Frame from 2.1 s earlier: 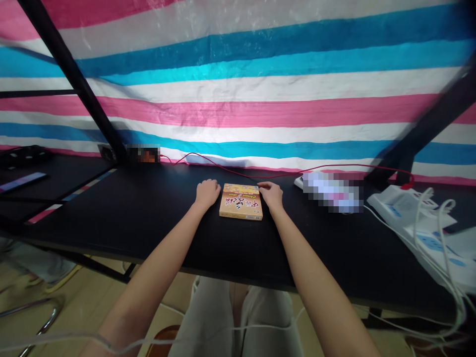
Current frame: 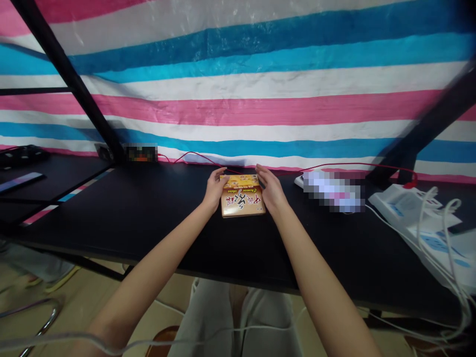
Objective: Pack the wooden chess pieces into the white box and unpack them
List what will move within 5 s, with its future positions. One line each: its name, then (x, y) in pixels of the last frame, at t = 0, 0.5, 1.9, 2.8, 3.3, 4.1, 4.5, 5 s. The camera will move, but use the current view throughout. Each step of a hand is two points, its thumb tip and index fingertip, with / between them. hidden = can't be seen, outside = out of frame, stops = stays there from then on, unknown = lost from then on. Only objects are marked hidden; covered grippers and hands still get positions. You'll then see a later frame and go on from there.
yellow printed box lid with white interior: (242, 194) (229, 180) (177, 182) stops
right hand: (260, 173)/(257, 165) (255, 173)/(252, 166) (253, 184)/(253, 175) (255, 188)/(252, 184) (254, 188)/(250, 186) (249, 188)/(250, 188) (247, 187)/(250, 187) (249, 187)/(247, 185)

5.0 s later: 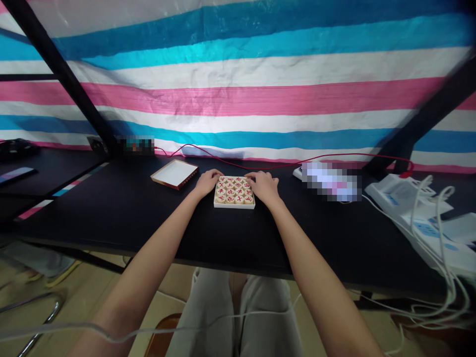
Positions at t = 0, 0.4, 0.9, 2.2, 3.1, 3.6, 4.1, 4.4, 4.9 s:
left hand: (218, 176)/(223, 177) (219, 176)/(223, 177) (218, 176)/(222, 178) (218, 176)/(222, 178) (144, 152)/(132, 150) (143, 148)/(132, 147) (137, 152)/(133, 153) (142, 153)/(136, 154) (155, 155)/(145, 152)
right hand: (248, 179)/(246, 177) (249, 180)/(248, 179) (247, 180)/(247, 179) (247, 180)/(247, 175) (260, 173)/(257, 171) (259, 171)/(256, 170) (241, 177)/(240, 177) stops

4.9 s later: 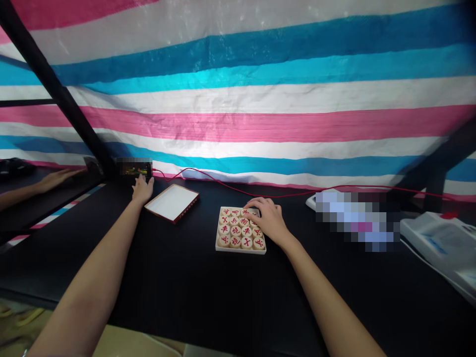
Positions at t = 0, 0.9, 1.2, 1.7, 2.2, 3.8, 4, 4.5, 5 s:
round wooden chess piece: (245, 212) (246, 212) (246, 212) (250, 212) (253, 209) (271, 208) hidden hidden hidden
right hand: (245, 210)/(245, 211) (246, 211)/(245, 211) (246, 211)/(247, 212) (248, 211)/(252, 213) (249, 211)/(249, 206) (264, 201)/(262, 199) (250, 209)/(238, 207) (245, 212)/(238, 210) (244, 212)/(236, 208)

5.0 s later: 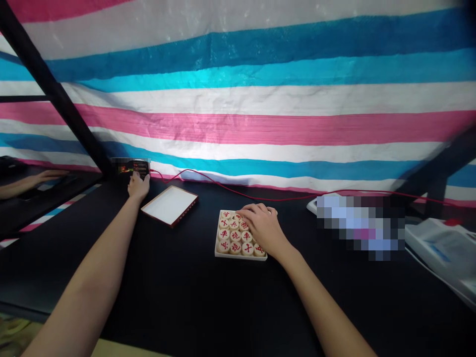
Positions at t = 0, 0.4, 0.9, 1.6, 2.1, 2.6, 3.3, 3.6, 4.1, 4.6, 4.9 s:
round wooden chess piece: (239, 215) (240, 215) (240, 215) (245, 211) (251, 208) (275, 202) (284, 210) (282, 212) hidden hidden hidden
left hand: (149, 176)/(138, 171) (148, 175)/(135, 171) (146, 176)/(134, 173) (141, 172)/(126, 169) (136, 172)/(124, 170) (114, 183)/(114, 174) (217, 196)/(226, 197) (209, 202)/(216, 200) (218, 205)/(224, 206) stops
right hand: (245, 216)/(236, 212) (244, 217)/(239, 215) (243, 217)/(240, 216) (247, 211)/(244, 207) (253, 208)/(250, 204) (277, 200)/(272, 197) (287, 207)/(283, 208) (283, 210)/(280, 211) (258, 221)/(253, 216) (255, 227)/(253, 222) (255, 227)/(256, 223)

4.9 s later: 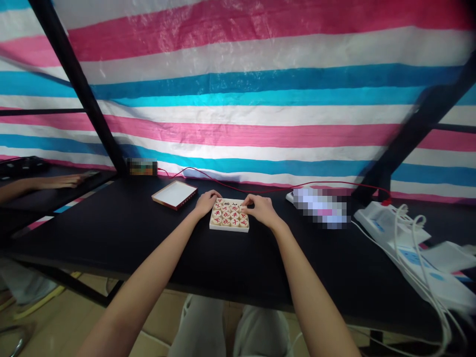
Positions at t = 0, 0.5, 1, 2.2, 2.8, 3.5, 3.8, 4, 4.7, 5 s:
round wooden chess piece: (244, 208) (280, 201) (274, 205) (271, 203) stops
left hand: (215, 197)/(221, 199) (215, 197)/(221, 199) (215, 196)/(220, 200) (219, 199)/(218, 203) (225, 202)/(223, 200) (228, 201)/(222, 203) stops
right hand: (242, 209)/(243, 207) (280, 197)/(278, 198) (276, 202)/(274, 203) (240, 202)/(237, 200) (242, 202)/(239, 201) (241, 204)/(238, 203) stops

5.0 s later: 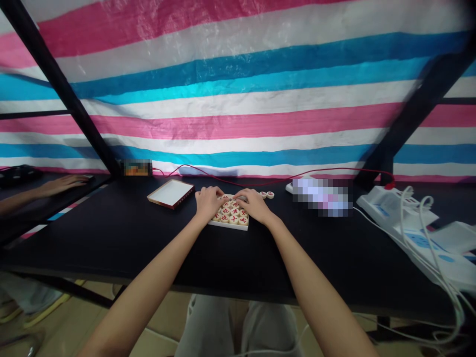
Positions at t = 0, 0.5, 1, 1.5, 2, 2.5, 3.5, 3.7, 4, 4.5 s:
round wooden chess piece: (225, 197) (231, 193) (239, 189) (252, 195) (250, 199) (249, 199) hidden hidden hidden (251, 199)
round wooden chess piece: (233, 204) (233, 204) (233, 204) (233, 204) (233, 204) (233, 204) (233, 203) (233, 203) (235, 203) (260, 198)
left hand: (230, 196)/(223, 198) (233, 194)/(230, 190) (225, 190)/(225, 186) (215, 193)/(218, 195) stops
right hand: (237, 200)/(233, 200) (235, 194)/(233, 193) (242, 188)/(240, 189) (254, 191)/(252, 193) (253, 197)/(249, 196) (250, 199)/(248, 196) (233, 205)/(231, 203) (233, 205)/(233, 203) (233, 205)/(232, 200) (259, 196)/(259, 195)

